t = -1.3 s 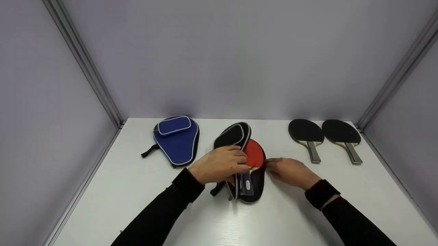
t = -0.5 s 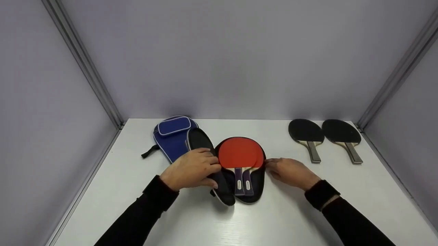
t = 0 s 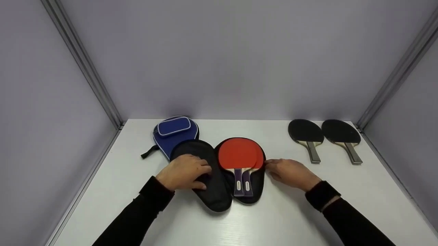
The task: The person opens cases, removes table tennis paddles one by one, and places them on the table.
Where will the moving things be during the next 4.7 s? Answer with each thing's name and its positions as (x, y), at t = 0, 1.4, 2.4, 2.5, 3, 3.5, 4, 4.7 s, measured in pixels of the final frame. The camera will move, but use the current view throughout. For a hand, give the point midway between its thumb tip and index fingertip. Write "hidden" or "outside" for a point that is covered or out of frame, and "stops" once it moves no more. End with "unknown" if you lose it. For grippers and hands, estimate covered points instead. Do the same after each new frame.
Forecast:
black paddle case: (218, 174) (217, 179) (218, 185) (218, 186) stops
red table tennis paddle: (237, 161) (237, 161) (239, 170) (240, 171) (241, 172) (245, 167) (250, 155) (269, 135)
left hand: (207, 180) (217, 178) (218, 185) (218, 186) unknown
right hand: (268, 170) (268, 176) (243, 193) (240, 196) (232, 202) (237, 190) (251, 165) (268, 144)

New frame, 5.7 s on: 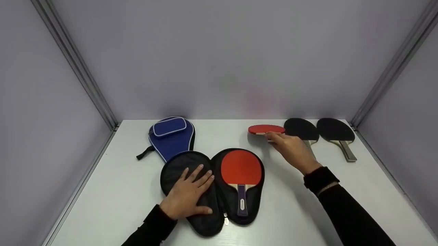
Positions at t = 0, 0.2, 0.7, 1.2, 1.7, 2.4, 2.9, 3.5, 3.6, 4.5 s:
right hand: (267, 140) (267, 142) (266, 145) (264, 148) (265, 153) (267, 158) (265, 156) (247, 181) (245, 186) (241, 206)

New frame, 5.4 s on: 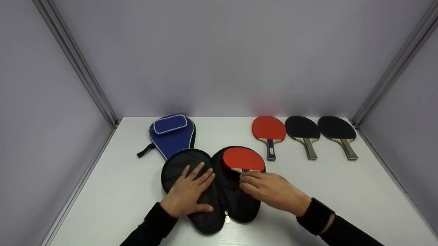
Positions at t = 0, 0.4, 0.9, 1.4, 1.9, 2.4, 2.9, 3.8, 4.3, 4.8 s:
red table tennis paddle: (244, 166) (246, 160) (250, 157) (264, 151) (282, 152) (294, 154) (300, 158) (296, 162) stops
right hand: (245, 185) (250, 174) (257, 166) (273, 162) (293, 163) (302, 168) (303, 175) (297, 189) (296, 192) (279, 190)

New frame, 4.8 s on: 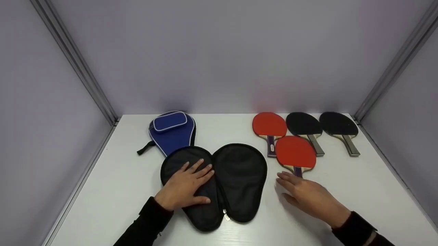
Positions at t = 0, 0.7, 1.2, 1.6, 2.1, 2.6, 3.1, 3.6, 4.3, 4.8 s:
black paddle case: (216, 184) (217, 184) (216, 184) (217, 183) (221, 182) (228, 180) (233, 176) (233, 177) (230, 177) (229, 170)
left hand: (212, 183) (180, 154) (176, 151) (179, 142) (195, 137) (217, 148) (222, 152) (225, 152) (251, 189) (247, 194)
right hand: (280, 187) (264, 191) (262, 192) (260, 191) (260, 191) (260, 191) (257, 185) (260, 184) (268, 178) (267, 172)

